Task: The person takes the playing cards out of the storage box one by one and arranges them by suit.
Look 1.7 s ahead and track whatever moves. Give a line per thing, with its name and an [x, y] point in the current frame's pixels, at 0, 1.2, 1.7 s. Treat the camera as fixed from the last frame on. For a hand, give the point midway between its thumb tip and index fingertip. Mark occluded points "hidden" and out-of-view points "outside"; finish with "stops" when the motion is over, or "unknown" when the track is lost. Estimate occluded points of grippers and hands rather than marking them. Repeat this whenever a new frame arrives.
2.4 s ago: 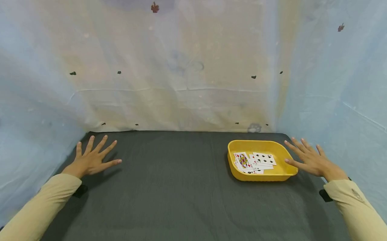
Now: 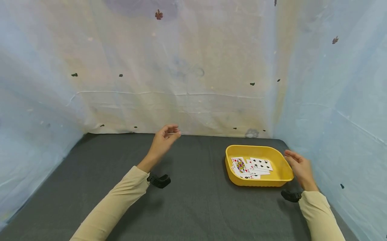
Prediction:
left hand: [177, 130] [219, 136] [235, 144]

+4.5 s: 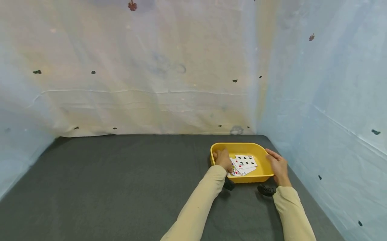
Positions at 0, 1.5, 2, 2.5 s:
queen of diamonds playing card: [233, 166] [238, 163] [239, 160] [236, 156]
left hand: [229, 166] [232, 154] [233, 151] [230, 149]

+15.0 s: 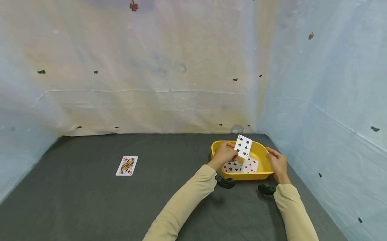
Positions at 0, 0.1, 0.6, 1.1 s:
six of spades playing card: [242, 147] [241, 146] [228, 142] [213, 137]
left hand: [235, 151] [232, 149] [219, 146] [205, 143]

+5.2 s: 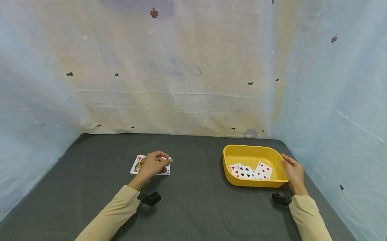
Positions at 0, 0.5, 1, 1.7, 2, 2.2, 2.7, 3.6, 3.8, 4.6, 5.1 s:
left hand: [168, 160] [189, 156] [208, 157] [230, 151] [238, 150] [243, 151] [251, 157] [247, 172] [246, 172] [247, 172] [246, 163]

